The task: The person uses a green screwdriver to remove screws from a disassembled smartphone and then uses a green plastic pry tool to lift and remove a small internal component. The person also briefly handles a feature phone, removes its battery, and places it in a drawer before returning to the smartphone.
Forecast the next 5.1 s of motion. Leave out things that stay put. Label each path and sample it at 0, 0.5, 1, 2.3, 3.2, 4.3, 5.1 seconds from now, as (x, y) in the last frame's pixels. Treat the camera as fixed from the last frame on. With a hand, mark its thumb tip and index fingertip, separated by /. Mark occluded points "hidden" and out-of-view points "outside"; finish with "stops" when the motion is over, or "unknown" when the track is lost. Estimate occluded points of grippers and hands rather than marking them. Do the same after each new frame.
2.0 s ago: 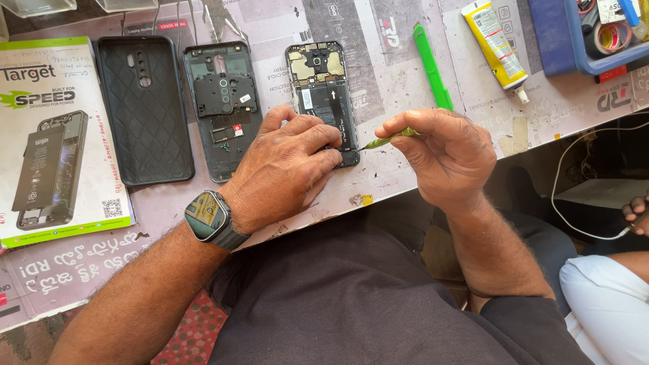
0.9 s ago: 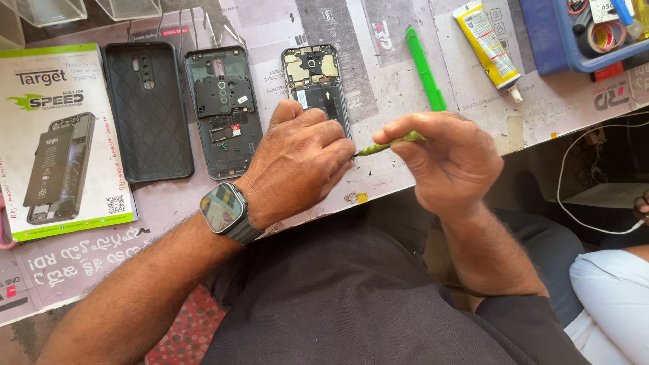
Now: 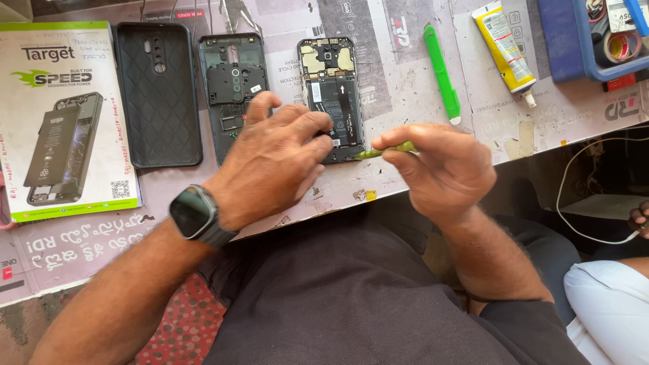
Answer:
yellow-green precision screwdriver: (390, 150) (378, 147) (377, 146) (410, 135) (399, 139) (396, 143) (393, 143)
right hand: (391, 157)/(412, 130) (378, 154)/(397, 129) (378, 154)/(396, 128) (413, 136)/(440, 114) (397, 143)/(415, 123) (396, 148)/(398, 131) (393, 149)/(398, 133)

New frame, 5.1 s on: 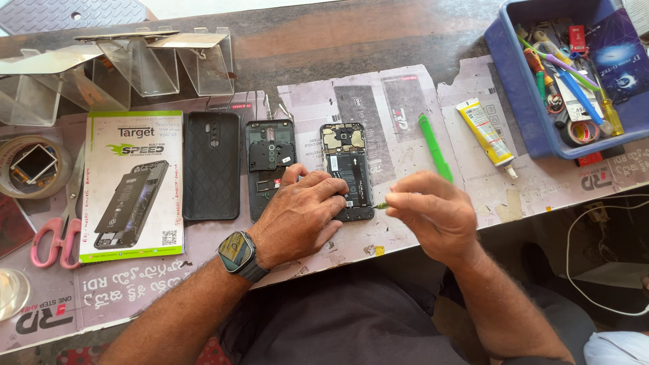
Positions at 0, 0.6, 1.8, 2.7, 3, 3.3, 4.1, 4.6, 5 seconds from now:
yellow-green precision screwdriver: (386, 205) (386, 206) (386, 199) (384, 190) (385, 194) (387, 190) (385, 189) (351, 186) (355, 192)
left hand: (340, 228)/(345, 206) (340, 229)/(344, 206) (340, 231)/(343, 208) (341, 231)/(345, 208) (341, 231)/(344, 209) (341, 232)/(344, 210) (340, 234)/(342, 210) (340, 212)/(334, 212) (281, 205)/(279, 196)
right hand: (388, 210)/(389, 197) (388, 214)/(386, 197) (390, 207)/(387, 187) (389, 206)/(389, 187) (389, 212)/(394, 191) (395, 202)/(398, 183) (402, 203)/(409, 182) (373, 201)/(379, 179) (374, 204)/(380, 183)

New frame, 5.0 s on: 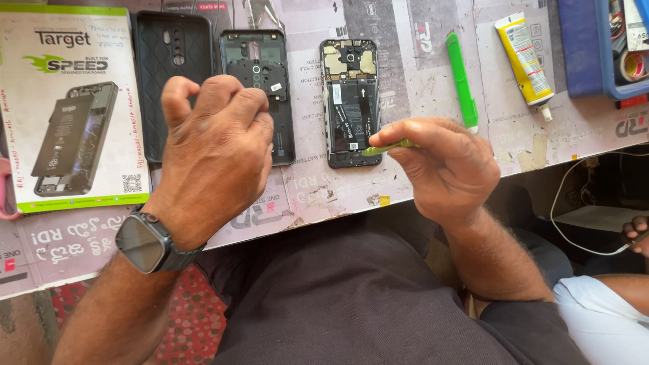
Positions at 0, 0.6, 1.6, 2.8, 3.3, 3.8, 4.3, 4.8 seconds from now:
yellow-green precision screwdriver: (385, 148) (384, 154) (460, 117) (478, 85) stops
bright green cutter pry tool: (461, 81) (461, 81) (461, 81) (435, 111) (432, 154) (495, 179) (447, 152) (428, 203)
left hand: (267, 139)/(265, 127) (318, 163)/(322, 150) (334, 175)/(336, 155) (342, 173)/(339, 155) (342, 173)/(340, 157) (345, 173)/(343, 155) (345, 164)/(343, 153) (345, 159)/(344, 148)
right hand: (393, 149)/(409, 124) (387, 156)/(400, 132) (451, 120)/(485, 85) (434, 127)/(433, 103) (437, 167)/(431, 135) (462, 197)/(462, 161) (408, 160)/(410, 144) (399, 190)/(407, 178)

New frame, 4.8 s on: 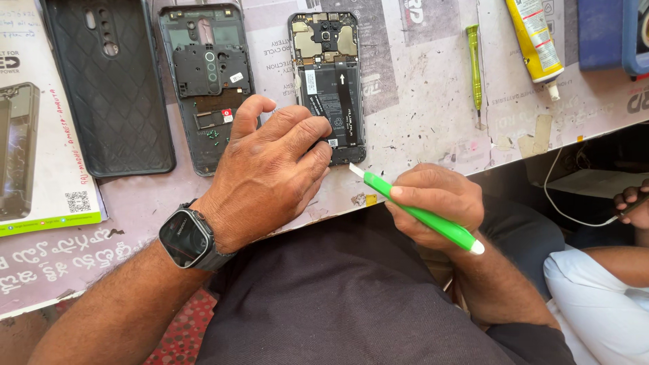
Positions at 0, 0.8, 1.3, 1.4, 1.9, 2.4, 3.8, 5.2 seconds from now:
bright green cutter pry tool: (418, 210) (402, 216) (400, 218) (397, 220) (401, 214) (401, 213) (387, 224) (413, 120)
right hand: (387, 194)/(394, 185) (372, 202)/(380, 193) (374, 203)/(378, 198) (374, 206)/(373, 201) (376, 206)/(381, 185) (375, 203)/(378, 193) (368, 217)/(367, 212) (360, 173)/(356, 159)

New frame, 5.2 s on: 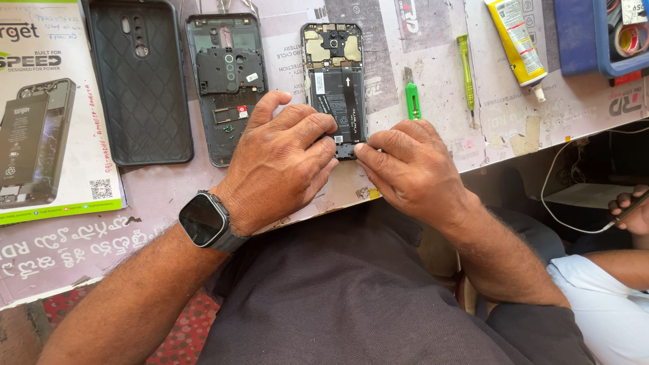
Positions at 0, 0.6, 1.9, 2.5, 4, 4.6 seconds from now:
small black speaker module: (345, 151) (340, 151) (247, 170) (222, 149) (210, 143) (210, 135)
left hand: (333, 165)/(329, 153) (306, 127)/(302, 109) (211, 159)/(210, 137) (217, 153)/(210, 118) (222, 126)/(222, 119) (205, 114)/(205, 107)
right hand: (363, 164)/(360, 150) (372, 159)/(369, 147) (309, 160)/(295, 153) (279, 130)/(278, 119) (255, 108)/(248, 89) (285, 118)/(277, 111)

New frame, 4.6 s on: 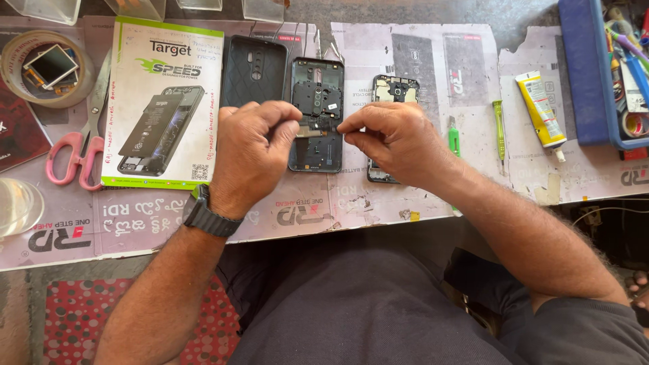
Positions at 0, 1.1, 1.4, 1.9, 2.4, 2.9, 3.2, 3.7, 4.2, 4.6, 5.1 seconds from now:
bright green cutter pry tool: (455, 152) (455, 152) (455, 152) (455, 152) (455, 152) (473, 144) (477, 151) (478, 160) stops
opened smartphone with exposed battery: (394, 124) (394, 124) (394, 124) (394, 124) (394, 124) (394, 124) (394, 124) (394, 124) (392, 130) (401, 128) (409, 133)
small black speaker module: (315, 130) (325, 136) (324, 133) (297, 131) (276, 132) stops
left hand: (295, 123)/(296, 118) (309, 148)/(307, 124) (304, 143)/(303, 123) (278, 122)/(292, 105) (268, 105)/(282, 103) (353, 173)/(355, 147) (372, 194)/(375, 161) (371, 190)/(372, 162) (369, 187)/(366, 171) (370, 188)/(361, 173) (381, 172)/(381, 119)
right hand: (351, 138)/(346, 131) (351, 141)/(354, 136) (352, 134)/(347, 118) (417, 143)/(423, 126) (445, 176)/(458, 148) (457, 158)/(461, 146) (446, 159)/(458, 145) (417, 115)/(408, 86) (404, 100)/(403, 77) (413, 88)/(409, 74) (433, 87)/(421, 77)

